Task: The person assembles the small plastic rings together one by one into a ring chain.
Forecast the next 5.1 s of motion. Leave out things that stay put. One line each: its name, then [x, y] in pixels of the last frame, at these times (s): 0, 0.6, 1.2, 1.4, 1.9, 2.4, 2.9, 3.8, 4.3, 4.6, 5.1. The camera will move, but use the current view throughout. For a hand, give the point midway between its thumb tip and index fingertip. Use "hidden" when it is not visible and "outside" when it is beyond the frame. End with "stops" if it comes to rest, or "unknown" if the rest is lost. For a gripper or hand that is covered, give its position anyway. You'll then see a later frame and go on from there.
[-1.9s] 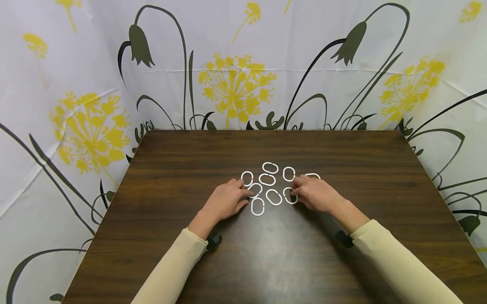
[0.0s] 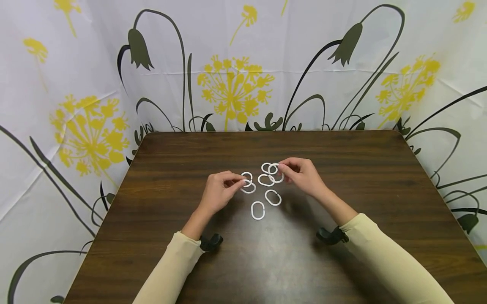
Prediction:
white plastic ring: [247, 187] [252, 179] stops
white plastic ring: [275, 173] [259, 178] [260, 179] [261, 179] [259, 183] [254, 186] stops
white plastic ring: [273, 198] [273, 198] [273, 198] [273, 198] [273, 198] [273, 198] [277, 195] [277, 194] [276, 194] [274, 189] [273, 175]
right hand: [268, 169] [254, 173] [253, 175] [252, 175] [253, 178] [258, 189] [265, 204] [267, 199] [268, 197] [266, 191] [266, 174]

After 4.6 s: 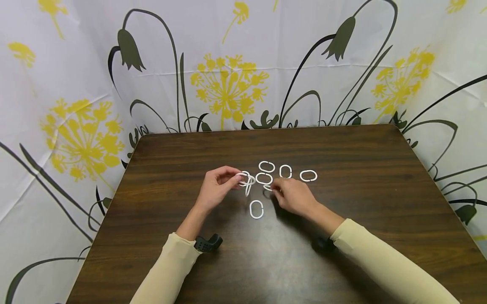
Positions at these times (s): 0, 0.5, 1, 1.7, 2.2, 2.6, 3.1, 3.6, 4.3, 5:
white plastic ring: [271, 187] [270, 174] [259, 173] [257, 175] [257, 173] [256, 168] [253, 171] stops
white plastic ring: [256, 209] [256, 209] [256, 209] [256, 209] [256, 209] [256, 209] [256, 209] [256, 209] [256, 211] [263, 218]
right hand: [263, 190] [262, 173] [252, 171] [250, 173] [250, 171] [249, 172] [247, 175] [250, 189] [246, 210] [251, 213]

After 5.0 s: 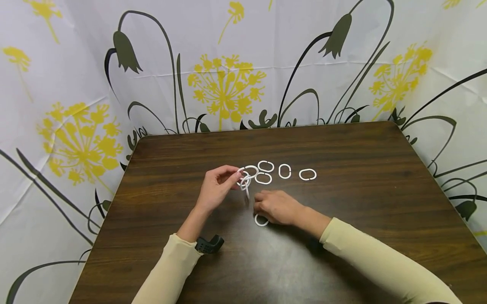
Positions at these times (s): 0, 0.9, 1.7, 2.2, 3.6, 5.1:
white plastic ring: [262, 218] [246, 223] [249, 169] [255, 170] [257, 173] [249, 169]
right hand: [250, 213] [236, 219] [244, 166] [249, 166] [250, 171] [246, 170]

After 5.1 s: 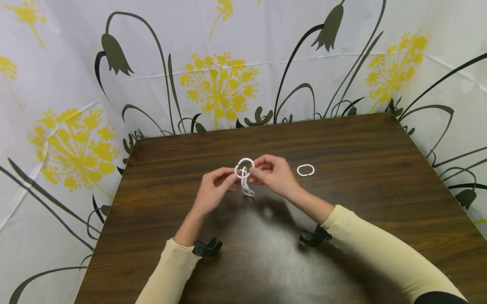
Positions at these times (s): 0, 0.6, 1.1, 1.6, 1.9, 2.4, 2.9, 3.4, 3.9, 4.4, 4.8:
white plastic ring: hidden hidden [241, 177] [241, 177] [242, 178] [252, 191] [254, 190] [255, 175] [254, 149] [246, 160] [244, 165]
right hand: [241, 169] [239, 173] [244, 185] [239, 190] [239, 193] [245, 197] [250, 195] [244, 178] [248, 149] [240, 156] [239, 161]

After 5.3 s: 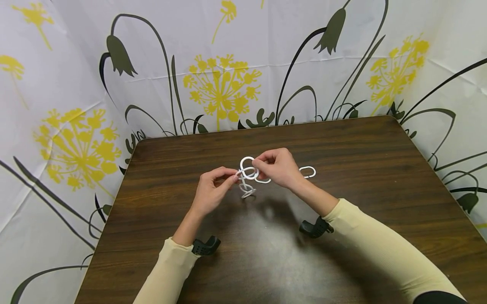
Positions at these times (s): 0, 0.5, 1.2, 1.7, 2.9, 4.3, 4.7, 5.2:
white plastic ring: [247, 173] [246, 174] [245, 175] [247, 177] [240, 179] stops
right hand: [244, 164] [245, 165] [246, 158] [243, 162] [253, 180] [261, 185] [259, 182] [253, 182]

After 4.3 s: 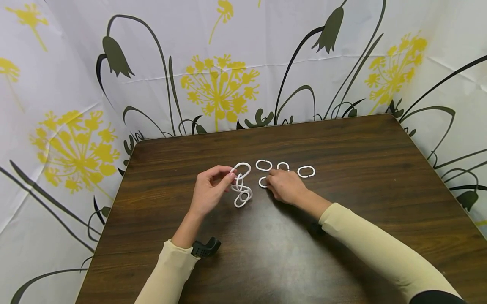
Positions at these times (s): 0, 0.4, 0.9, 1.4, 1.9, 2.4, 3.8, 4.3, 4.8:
white plastic ring: [266, 182] [267, 180] [262, 181] [257, 189] [249, 188] [241, 171] [245, 169] [244, 162] [240, 163]
right hand: [260, 185] [258, 182] [252, 183] [246, 191] [239, 185] [234, 168] [240, 166] [240, 162] [237, 166]

